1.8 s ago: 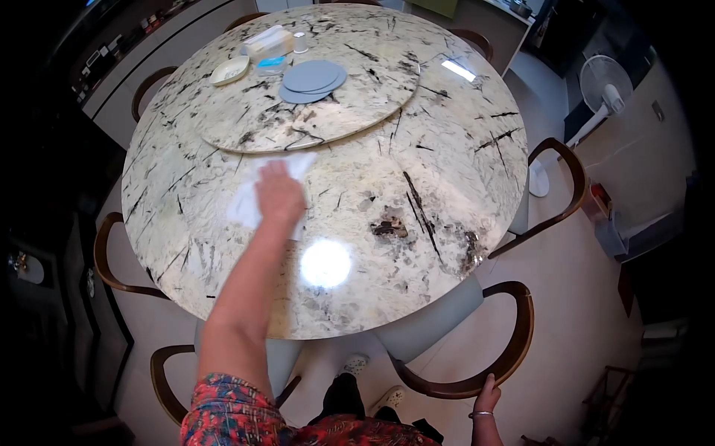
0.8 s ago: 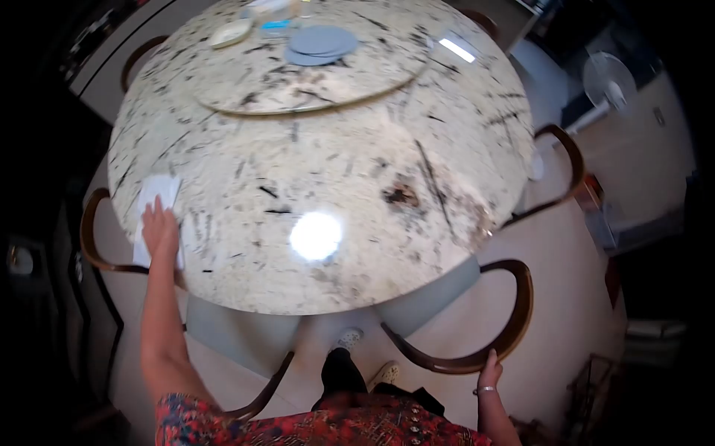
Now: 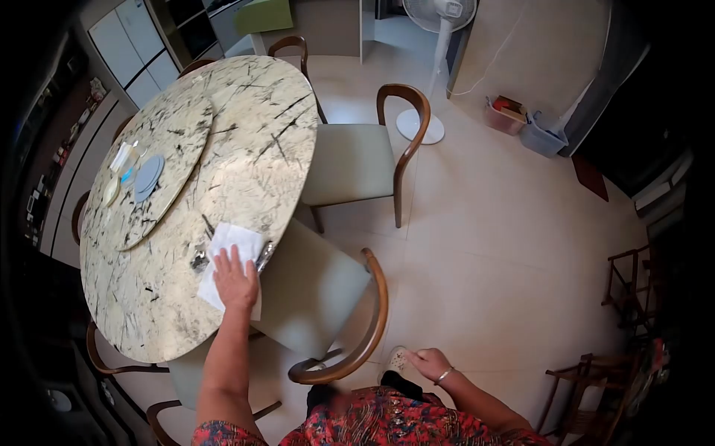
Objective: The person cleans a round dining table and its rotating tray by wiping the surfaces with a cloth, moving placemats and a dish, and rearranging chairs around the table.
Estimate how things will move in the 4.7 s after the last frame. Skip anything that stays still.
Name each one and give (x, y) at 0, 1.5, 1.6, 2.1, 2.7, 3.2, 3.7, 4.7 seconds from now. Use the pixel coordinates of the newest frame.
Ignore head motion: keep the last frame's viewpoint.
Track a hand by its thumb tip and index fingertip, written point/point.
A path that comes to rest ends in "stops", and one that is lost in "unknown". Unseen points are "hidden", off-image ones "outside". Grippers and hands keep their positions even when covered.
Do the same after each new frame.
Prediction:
white wiping cloth: (231, 265) (235, 204) (262, 169) (288, 134) (274, 148) (299, 110) (291, 102) (243, 84)
left hand: (249, 264)/(231, 248) (243, 189)/(224, 197) (268, 158)/(248, 164) (294, 127)/(277, 131) (272, 137)/(260, 150) (301, 102)/(287, 110) (292, 97)/(282, 106) (249, 79)/(240, 82)
right hand: (407, 356)/(418, 366) (443, 105)/(453, 118) (439, 99)/(449, 111) (431, 87)/(440, 96) (386, 67)/(397, 70) (350, 60)/(360, 60) (321, 51)/(330, 49) (294, 37)/(300, 40)

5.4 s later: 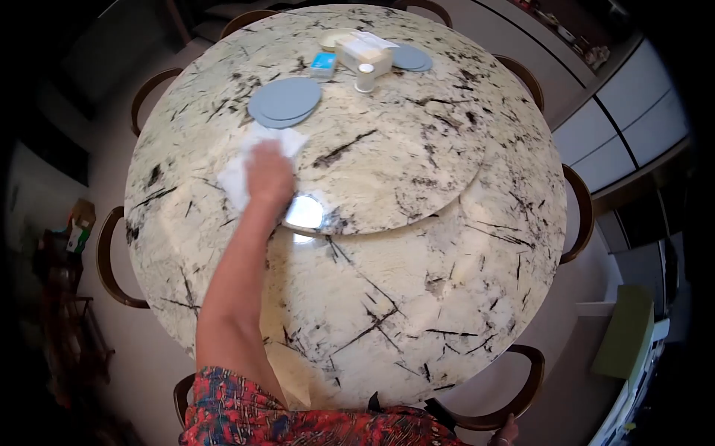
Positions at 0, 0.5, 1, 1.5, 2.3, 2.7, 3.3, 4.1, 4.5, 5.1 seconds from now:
white wiping cloth: (263, 166) (375, 112) (279, 166) (293, 170) (457, 243) (510, 209) (288, 267) (388, 255) (438, 313) (454, 314)
left hand: (285, 160)/(276, 142) (385, 122)/(385, 105) (277, 158)/(278, 161) (311, 182)/(312, 157) (467, 262)/(467, 229) (522, 223)/(525, 209) (318, 243)/(306, 226) (399, 260)/(396, 249) (454, 320)/(462, 305) (468, 318)/(477, 312)
right hand: (516, 413)/(509, 416) (512, 414)/(508, 418) (512, 414)/(513, 417) (511, 413)/(506, 421) (513, 415)/(503, 427) (513, 414)/(504, 427) (514, 415)/(506, 428) (508, 418)/(501, 432) stops

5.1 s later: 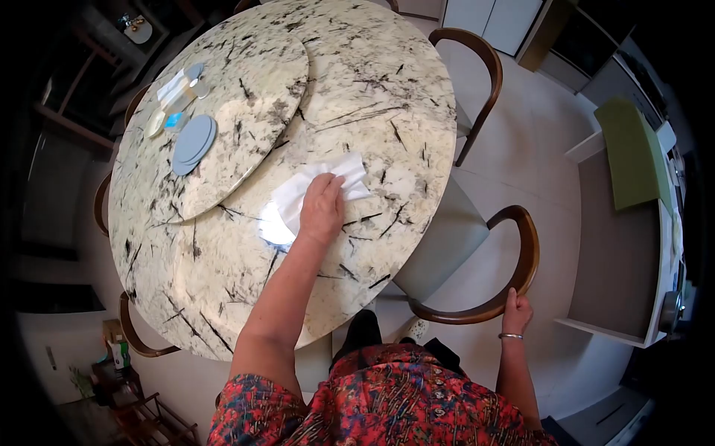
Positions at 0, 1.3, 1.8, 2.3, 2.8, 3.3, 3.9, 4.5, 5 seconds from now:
white wiping cloth: (320, 195) (223, 218) (182, 313) (361, 205) (206, 301) (286, 174) (352, 287) (419, 196) (438, 142)
left hand: (340, 193)/(343, 182) (230, 209)/(218, 197) (193, 312)/(179, 306) (369, 214)/(369, 192) (221, 303)/(205, 291) (295, 187)/(285, 167) (349, 311)/(352, 282) (442, 217)/(428, 187) (458, 156)/(446, 131)
right hand: (513, 289)/(515, 311) (513, 288)/(514, 307) (512, 286)/(516, 307) (511, 284)/(516, 303) (514, 287)/(515, 305) (513, 287)/(515, 304) (513, 289)/(510, 307) (537, 359)/(536, 372) (565, 328)/(566, 342)

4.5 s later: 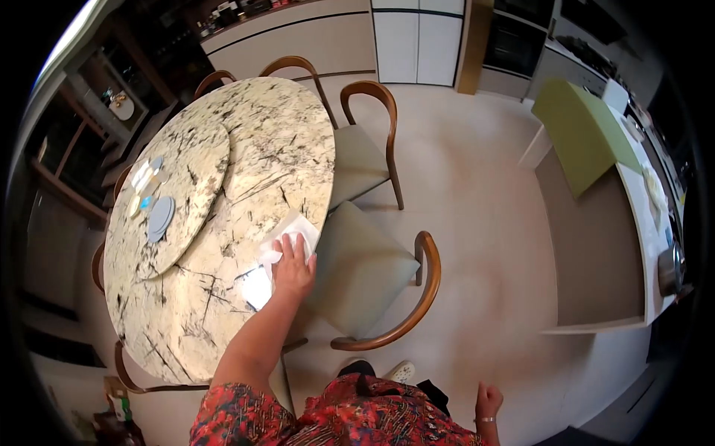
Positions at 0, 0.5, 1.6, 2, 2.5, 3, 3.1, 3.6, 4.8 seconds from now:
white wiping cloth: (287, 244) (308, 197) (320, 153) (317, 150) (298, 88) (276, 80) (275, 81) (305, 118) (307, 88)
left hand: (312, 258)/(296, 236) (329, 204)/(315, 185) (342, 154)/(309, 150) (338, 147)/(306, 150) (313, 89)/(295, 85) (284, 77)/(272, 75) (283, 78)/(271, 76) (309, 115)/(301, 121) (314, 87)/(303, 84)
right hand: (482, 384)/(485, 398) (511, 345)/(516, 360) (532, 204)/(537, 207) (497, 126)/(505, 130) (442, 78)/(451, 80) (414, 66)/(421, 64) (400, 61)/(407, 59) (375, 49)/(372, 49) unknown

